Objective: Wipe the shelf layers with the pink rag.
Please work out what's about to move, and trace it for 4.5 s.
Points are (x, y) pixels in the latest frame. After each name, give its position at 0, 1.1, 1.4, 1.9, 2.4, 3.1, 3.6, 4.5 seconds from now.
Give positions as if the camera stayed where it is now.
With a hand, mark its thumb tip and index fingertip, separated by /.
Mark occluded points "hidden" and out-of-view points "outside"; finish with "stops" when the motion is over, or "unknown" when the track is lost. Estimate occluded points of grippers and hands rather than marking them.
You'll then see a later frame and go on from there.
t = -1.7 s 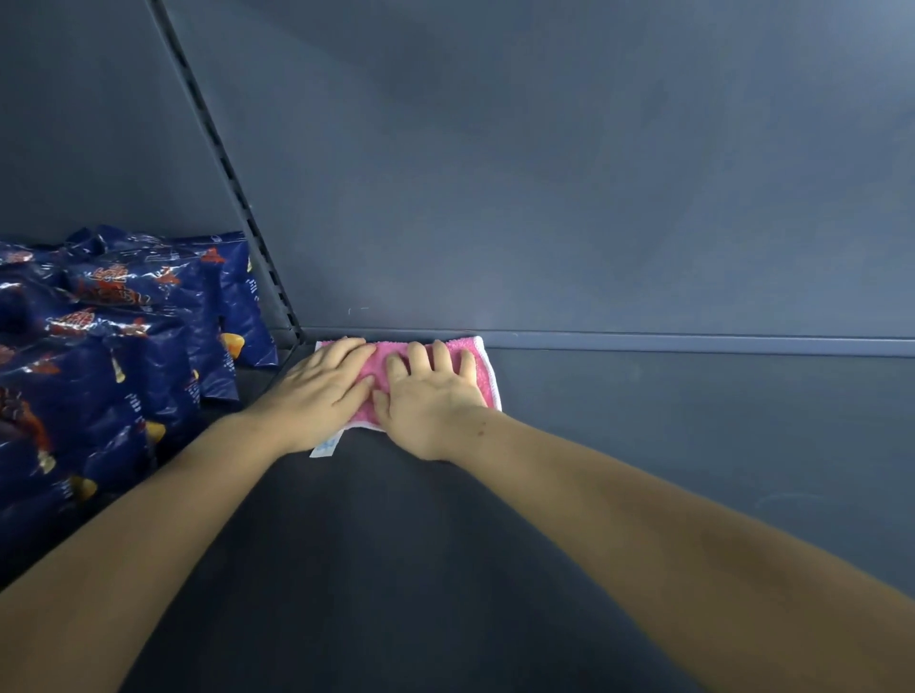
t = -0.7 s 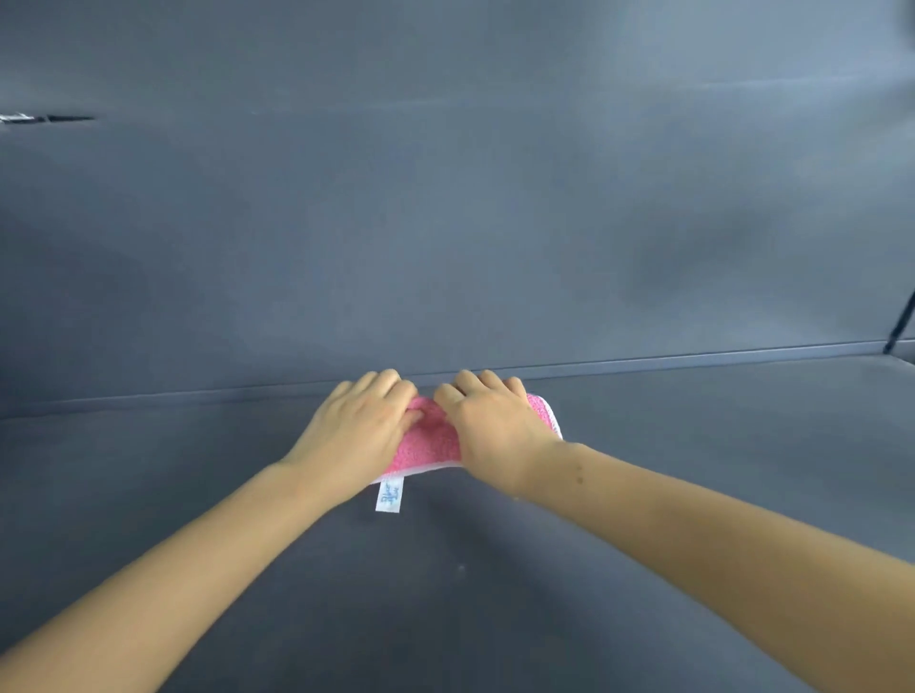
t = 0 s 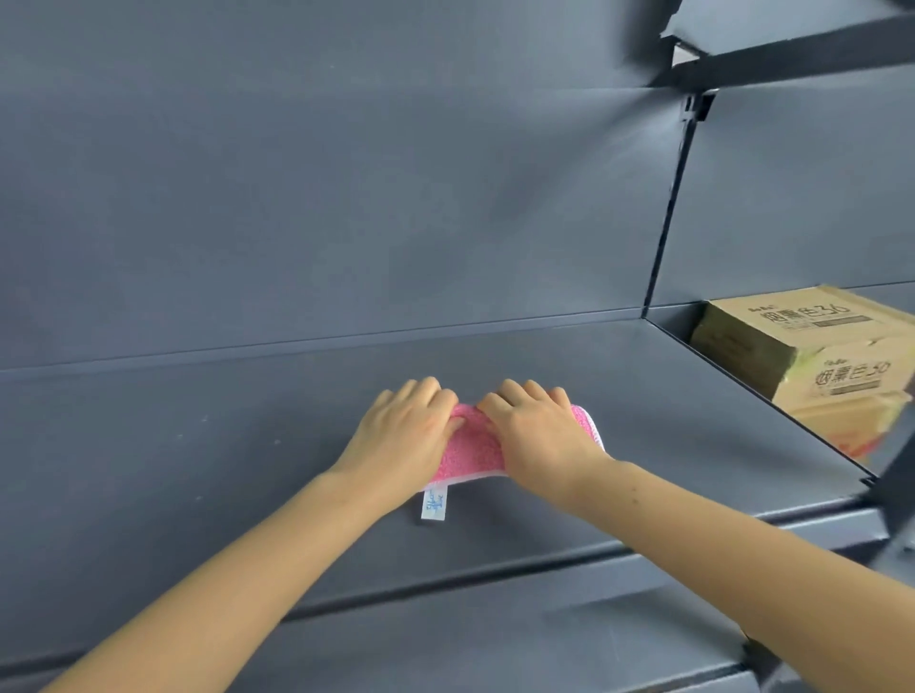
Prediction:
pink rag: (497, 442) (703, 600) (647, 641) (605, 624) (603, 619) (591, 586) (577, 547) (551, 510)
left hand: (463, 403)/(452, 397) (621, 586)/(615, 597) (598, 624)/(584, 633) (576, 607)/(562, 556) (587, 610)/(569, 566) (573, 580)/(559, 542) (555, 538)/(546, 504) (538, 520)/(532, 490)
right hand: (503, 428)/(477, 402) (722, 602)/(674, 567) (658, 645)/(625, 615) (590, 618)/(571, 580) (597, 617)/(584, 572) (582, 588)/(571, 546) (564, 546)/(566, 509) (546, 514)/(545, 484)

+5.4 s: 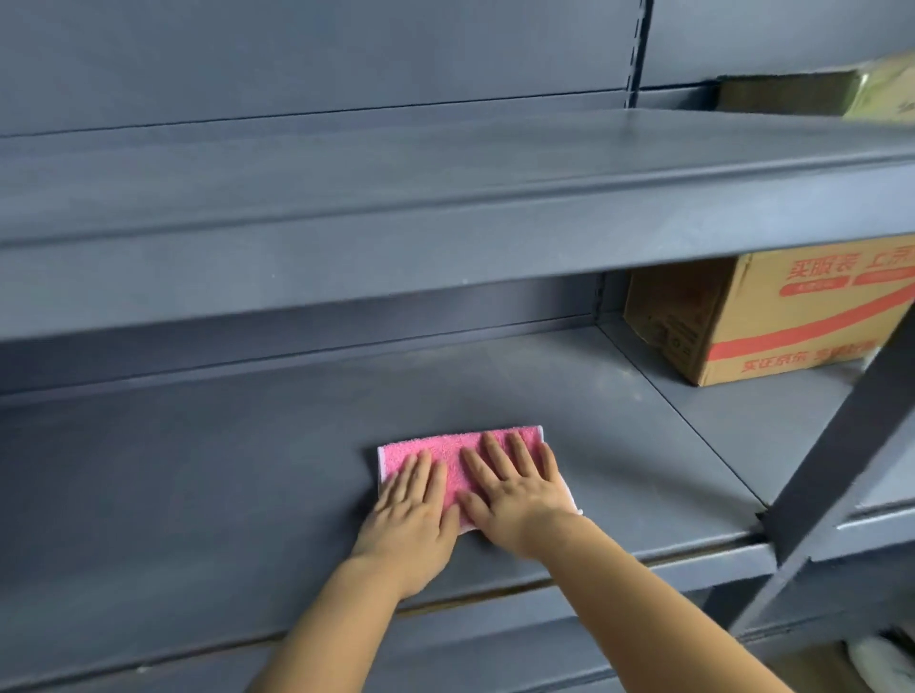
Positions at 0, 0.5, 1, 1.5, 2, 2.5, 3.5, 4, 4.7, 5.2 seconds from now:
pink rag: (469, 483) (463, 545) (453, 507) (435, 433) (436, 406) (411, 436) (300, 517) (317, 440) (322, 427) (308, 473)
left hand: (448, 492)/(434, 443) (442, 566)/(418, 504) (435, 523)/(418, 470) (423, 447)/(411, 409) (423, 418)/(411, 384) (393, 447)/(384, 408) (277, 537)/(270, 481) (299, 451)/(293, 412) (305, 437)/(299, 400) (286, 487)/(280, 442)
right hand: (459, 487)/(464, 440) (454, 554)/(454, 491) (442, 511)/(448, 457) (429, 440)/(433, 399) (427, 411)/(433, 376) (403, 440)/(409, 401) (289, 526)/(309, 470) (307, 447)/(322, 409) (314, 432)/(327, 396) (299, 480)/(315, 433)

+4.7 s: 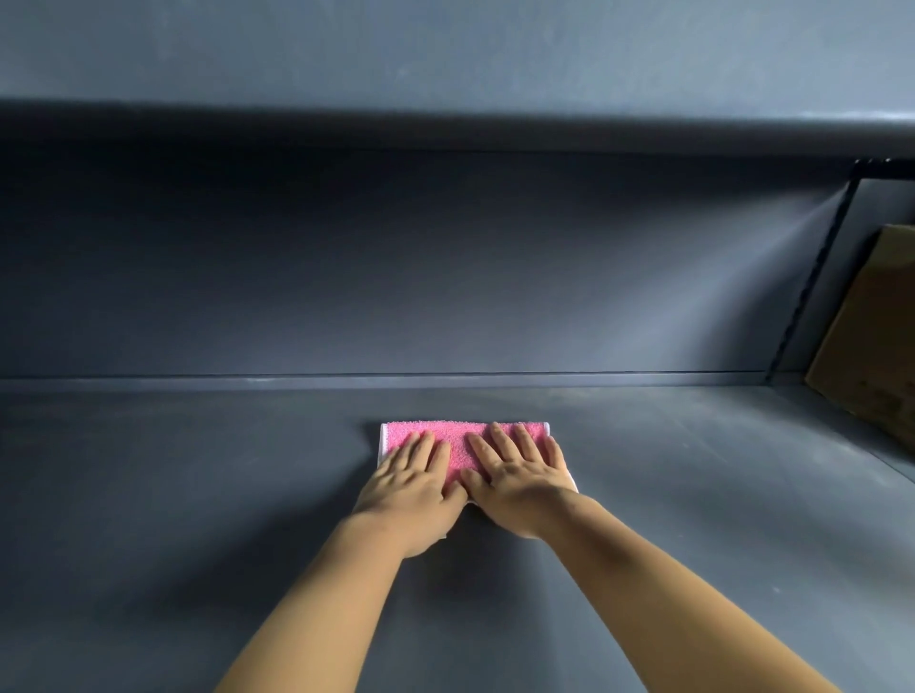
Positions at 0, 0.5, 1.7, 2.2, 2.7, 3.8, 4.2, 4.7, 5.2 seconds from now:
pink rag: (469, 462) (466, 517) (341, 558) (345, 487) (337, 483) (137, 635) (189, 536) (215, 494) (175, 529)
left hand: (455, 470)/(442, 424) (447, 532)/(431, 471) (317, 580)/(312, 505) (322, 497)/(320, 447) (311, 498)/(311, 446) (77, 670)/(114, 562) (152, 561)/(166, 492) (184, 510)/(193, 457) (131, 552)/(153, 486)
right hand: (462, 466)/(470, 425) (458, 525)/(467, 467) (324, 568)/(354, 497) (330, 493)/(355, 445) (323, 489)/(347, 443) (106, 654)/(172, 553) (163, 550)/(210, 485) (192, 504)/(231, 453) (150, 542)/(199, 480)

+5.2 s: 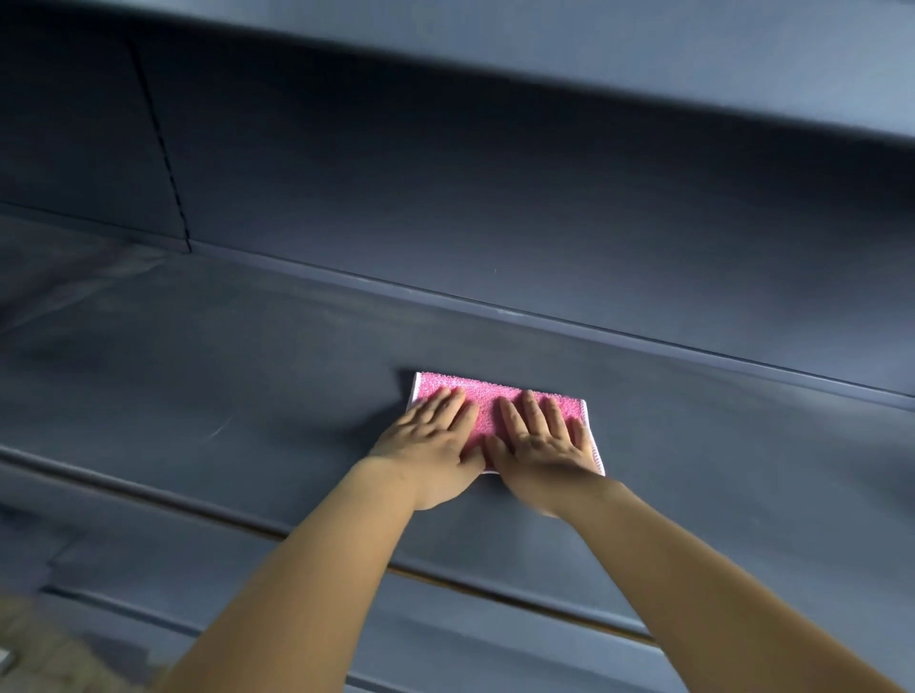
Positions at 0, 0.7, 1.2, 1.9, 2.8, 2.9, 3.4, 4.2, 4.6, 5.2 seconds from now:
pink rag: (499, 427) (422, 499) (434, 397) (441, 366) (274, 454) (272, 450) (319, 378) (334, 354) (236, 390) (165, 345)
left hand: (483, 438)/(475, 388) (394, 514)/(403, 450) (416, 405)/(416, 362) (425, 369)/(427, 331) (216, 484)/(236, 459) (226, 461)/(253, 390) (297, 380)/(312, 336) (312, 355)/(321, 318) (205, 392)/(224, 342) (143, 344)/(154, 307)
right hand: (488, 433)/(502, 392) (406, 505)/(430, 443) (416, 400)/(438, 364) (427, 367)/(447, 338) (247, 459)/(302, 399) (252, 457)/(309, 399) (303, 379)/(339, 344) (319, 354)/(349, 325) (211, 390)/(261, 349) (145, 344)/(188, 312)

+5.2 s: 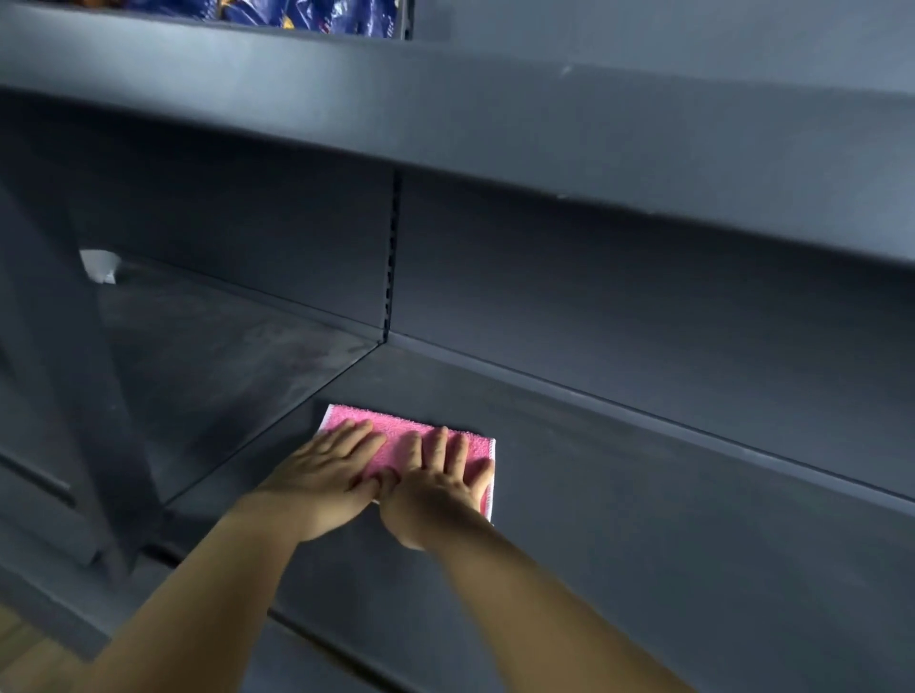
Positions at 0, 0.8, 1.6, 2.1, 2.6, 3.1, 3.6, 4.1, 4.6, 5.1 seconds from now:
pink rag: (400, 463) (403, 474) outside outside outside outside outside outside outside outside
left hand: (384, 463)/(386, 415) (398, 472)/(393, 435) outside unknown
right hand: (389, 465)/(419, 425) (410, 481)/(406, 446) outside unknown

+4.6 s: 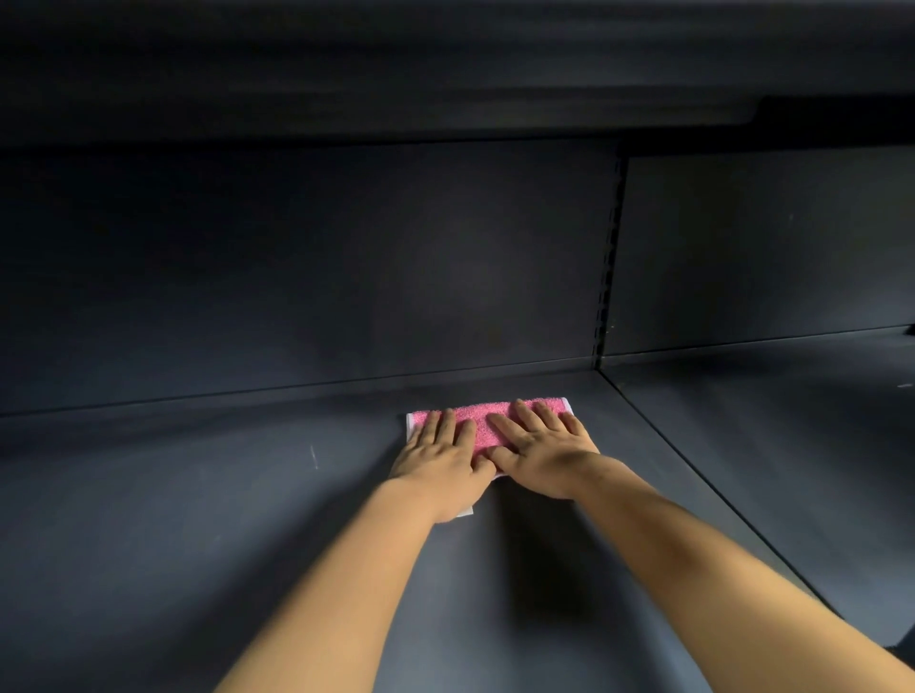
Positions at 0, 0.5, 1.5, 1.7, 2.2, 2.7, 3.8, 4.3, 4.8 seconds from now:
pink rag: (493, 440) (490, 433) (343, 619) (336, 585) (336, 495) (336, 459) (259, 556) (89, 656) (174, 509)
left hand: (479, 449)/(467, 408) (473, 439)/(458, 403) (303, 649)/(300, 551) (294, 611)/(295, 526) (299, 518)/(298, 464) (305, 472)/(300, 432) (213, 588)/(224, 512) (14, 692)/(62, 583) (119, 527)/(152, 469)
right hand: (485, 446)/(487, 406) (481, 437)/(484, 401) (318, 641)/(344, 544) (310, 602)/(334, 521) (319, 509)/(336, 457) (323, 469)/(336, 428) (230, 574)/(264, 500) (33, 680)/(110, 568) (146, 517)/(192, 464)

